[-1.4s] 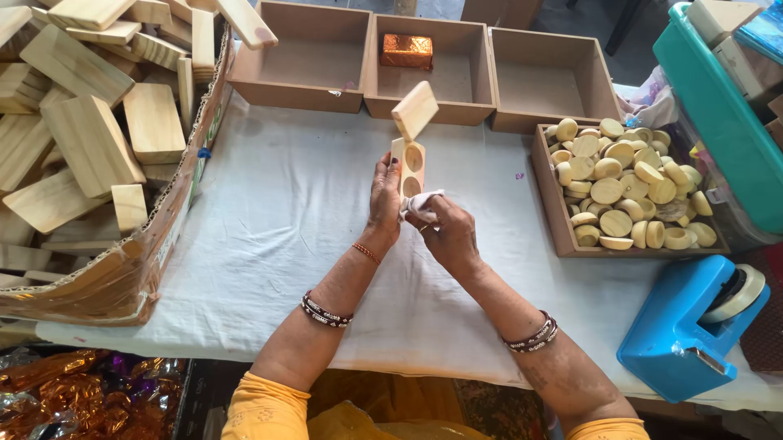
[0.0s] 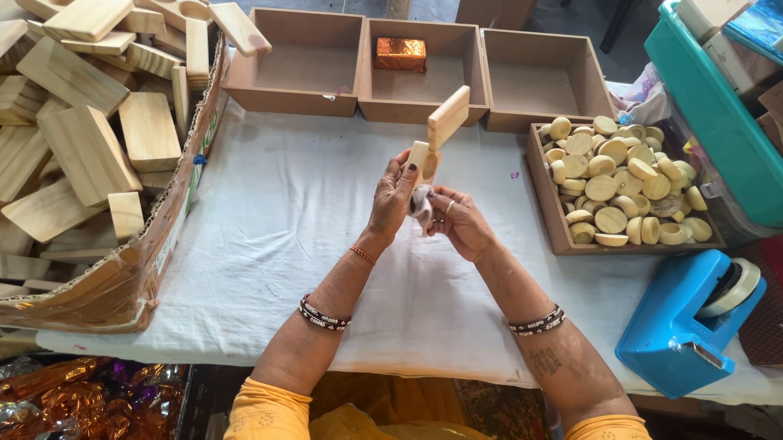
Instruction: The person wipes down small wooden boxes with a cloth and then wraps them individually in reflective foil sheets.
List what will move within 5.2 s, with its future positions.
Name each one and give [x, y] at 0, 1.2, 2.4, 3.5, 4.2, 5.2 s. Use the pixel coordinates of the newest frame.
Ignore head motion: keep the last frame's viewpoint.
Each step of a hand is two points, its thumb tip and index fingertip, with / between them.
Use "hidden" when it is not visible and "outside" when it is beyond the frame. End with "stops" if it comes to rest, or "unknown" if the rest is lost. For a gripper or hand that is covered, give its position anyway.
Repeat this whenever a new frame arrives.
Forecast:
wooden box with swivel lid: [427, 156] [434, 172] [443, 177] [444, 178] [439, 169] [442, 171]
small white cloth: [422, 207] [445, 171] [451, 181] [443, 205] [422, 220] [428, 221]
left hand: [413, 165]/[418, 148] [421, 168]/[430, 158] [439, 176]/[440, 161] [438, 178]/[442, 162] [429, 174]/[430, 155] [432, 174]/[432, 156]
right hand: [433, 192]/[421, 195] [449, 181]/[456, 174] [449, 182]/[453, 176] [450, 183]/[443, 186] [426, 205]/[428, 203] [436, 214]/[418, 208]

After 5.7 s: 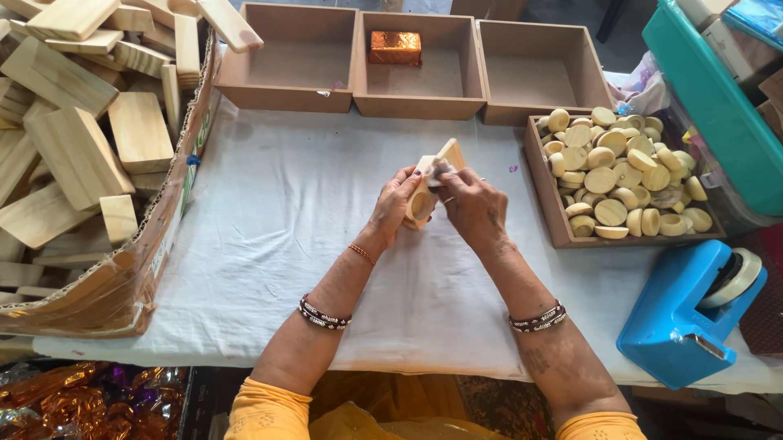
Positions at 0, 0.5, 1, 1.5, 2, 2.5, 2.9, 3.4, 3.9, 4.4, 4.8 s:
wooden box with swivel lid: [427, 183] [436, 186] [435, 179] [441, 179] [432, 167] [440, 171] [435, 170] [444, 180] [431, 171] [437, 173] [445, 187]
small white cloth: [438, 172] [443, 189] [447, 192] [441, 209] [422, 193] [424, 232] [426, 191] [446, 211] [419, 203] [421, 230] [454, 186]
left hand: [417, 173]/[426, 168] [430, 181]/[435, 172] [423, 177]/[429, 166] [436, 181]/[436, 166] [410, 169]/[419, 157] [428, 177]/[429, 160] [420, 169]/[428, 157] [439, 184]/[440, 167] [415, 170]/[422, 160] [425, 178]/[426, 161] [436, 182]/[443, 169]
right hand: [442, 188]/[442, 176] [445, 193]/[446, 187] [463, 175]/[450, 174] [445, 186]/[444, 180] [422, 209]/[422, 197] [423, 211]/[415, 214] [437, 190]/[438, 177] [451, 187]/[445, 184] [425, 207]/[423, 196] [427, 210]/[416, 218] [456, 191]/[457, 184]

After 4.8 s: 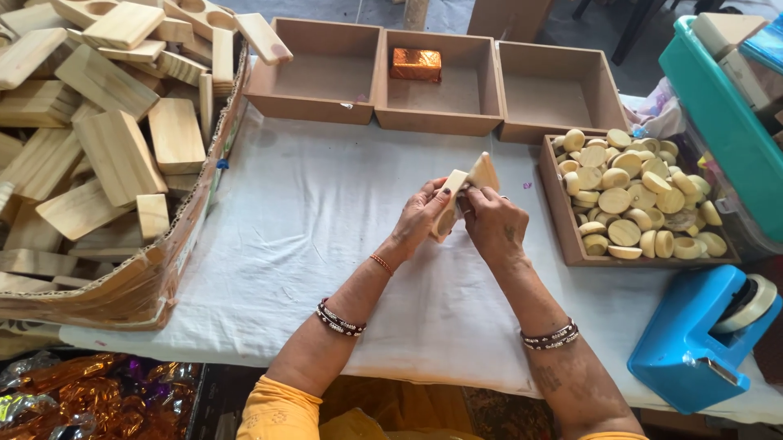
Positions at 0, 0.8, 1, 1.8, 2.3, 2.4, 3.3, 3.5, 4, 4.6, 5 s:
wooden box with swivel lid: [454, 196] [449, 184] [453, 181] [439, 183] [426, 182] [432, 181] [436, 183] [428, 182] [428, 184] [432, 201] [418, 182]
small white cloth: [464, 196] [437, 213] [436, 229] [461, 201] [452, 178] [417, 200] [465, 181] [444, 202] [422, 202] [458, 185] [428, 204]
left hand: [446, 190]/[453, 179] [432, 180]/[439, 169] [441, 183]/[442, 168] [424, 170]/[429, 155] [424, 173]/[421, 159] [418, 171]/[428, 162] [415, 168]/[427, 158] [410, 169]/[418, 159] [410, 172]/[421, 166] [421, 175]/[432, 169] [399, 163]/[412, 152]
right hand: [466, 200]/[467, 193] [438, 218]/[442, 212] [438, 218]/[440, 215] [466, 190]/[459, 192] [461, 188]/[462, 178] [440, 206]/[427, 190] [470, 181]/[467, 173] [450, 198]/[450, 190] [423, 216]/[419, 205] [463, 189]/[458, 177] [429, 215]/[426, 206]

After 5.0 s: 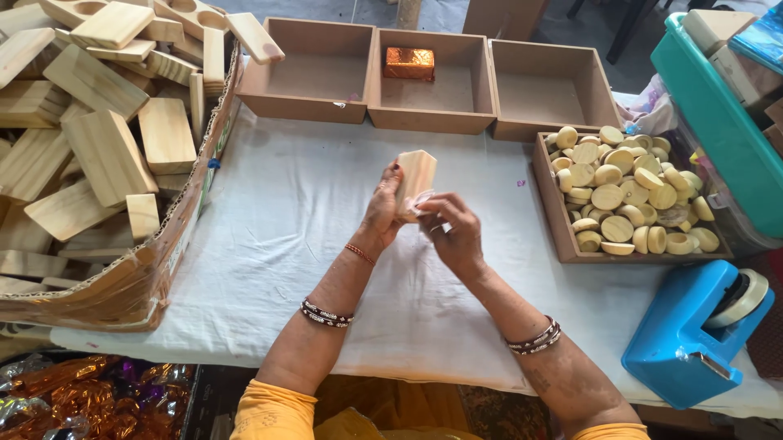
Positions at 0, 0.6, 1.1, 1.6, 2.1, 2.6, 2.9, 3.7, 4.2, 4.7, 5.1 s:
wooden box with swivel lid: [414, 185] [403, 180] [429, 189] [423, 190] [418, 186] [427, 194] [411, 175] [424, 201] [442, 202] [427, 203] [395, 182]
small white cloth: [423, 207] [415, 214] [462, 196] [453, 200] [438, 207] [447, 192] [429, 208] [458, 201] [460, 182] [450, 203] [424, 217]
left hand: [394, 166]/[407, 154] [386, 168]/[389, 155] [414, 181]/[394, 172] [410, 176]/[413, 174] [406, 175]/[405, 158] [417, 180]/[421, 160] [400, 172]/[384, 151] [420, 189]/[418, 184] [436, 199]/[422, 188] [421, 190]/[420, 163] [392, 169]/[372, 152]
right hand: [424, 217]/[421, 209] [427, 222]/[417, 208] [468, 180]/[467, 175] [461, 185]/[458, 176] [443, 206]/[433, 191] [456, 195]/[449, 177] [443, 215]/[428, 194] [465, 191]/[461, 177] [467, 192]/[461, 177] [456, 194]/[452, 183] [432, 210]/[424, 198]

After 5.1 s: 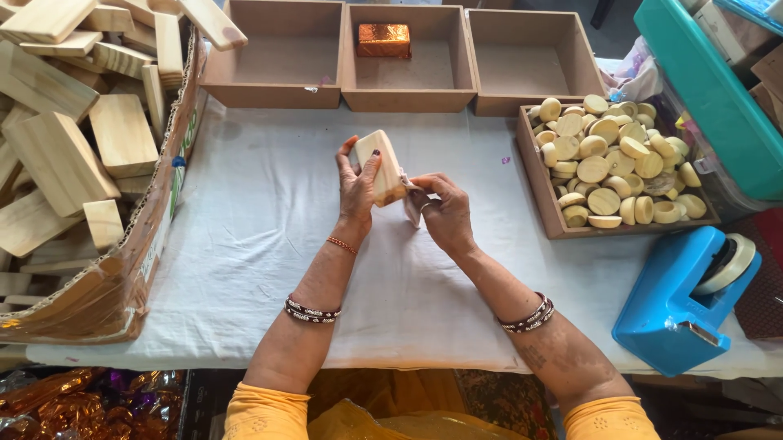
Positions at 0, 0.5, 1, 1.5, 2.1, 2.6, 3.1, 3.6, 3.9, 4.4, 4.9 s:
wooden box with swivel lid: [380, 167] [390, 171] [410, 168] [396, 168] [401, 158] [422, 173] [414, 183] [415, 180] [415, 180] [420, 180] [422, 180]
small white cloth: [412, 202] [424, 192] [449, 172] [423, 177] [423, 192] [453, 190] stops
left hand: [376, 154]/[355, 137] [383, 152]/[353, 139] [408, 168]/[388, 153] [373, 148]/[366, 154] [396, 165]/[378, 142] [405, 163]/[427, 169] [401, 164]/[423, 175] [399, 163]/[420, 171] [400, 163]/[421, 167] [406, 164]/[427, 169] [407, 163]/[427, 169]
right hand: [419, 194]/[410, 183] [436, 184]/[431, 175] [462, 163]/[461, 153] [433, 179]/[429, 170] [437, 175]/[437, 152] [467, 161]/[467, 145] [494, 145]/[500, 134] [586, 153]/[605, 134] [581, 155]/[597, 132] [583, 158]/[603, 137] [582, 156]/[604, 139]

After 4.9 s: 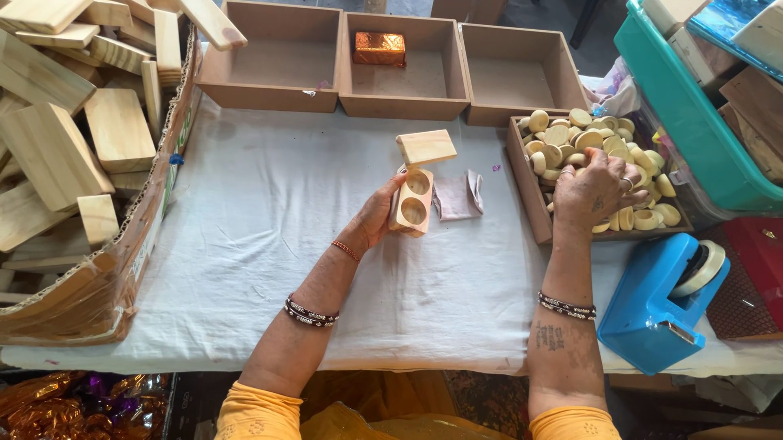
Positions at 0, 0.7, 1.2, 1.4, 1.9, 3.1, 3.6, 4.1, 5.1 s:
wooden box with swivel lid: [416, 188] [416, 189] [419, 188] [419, 187] [420, 189] [409, 175] [400, 171] [415, 180] [389, 175]
small round wooden cup: hidden hidden [555, 136] [452, 163] [421, 183] [407, 169] [400, 165] [417, 178] hidden
small round wooden cup: hidden hidden hidden hidden hidden [431, 179] [401, 195] [407, 208] hidden
left hand: [402, 172]/[420, 178] [401, 173]/[418, 178] [404, 173]/[421, 176] [404, 174]/[420, 172] [406, 174]/[421, 170] [390, 164]/[410, 162] [380, 162]/[398, 161] [397, 167]/[423, 174] [365, 157]/[375, 150]
right hand: [567, 170]/[587, 154] [561, 170]/[577, 156] [560, 139]/[568, 131] [461, 164]/[468, 152] [428, 182]/[431, 176] [429, 188]/[436, 167] [415, 199]/[408, 187] [445, 172]/[442, 159] [407, 205]/[409, 186]

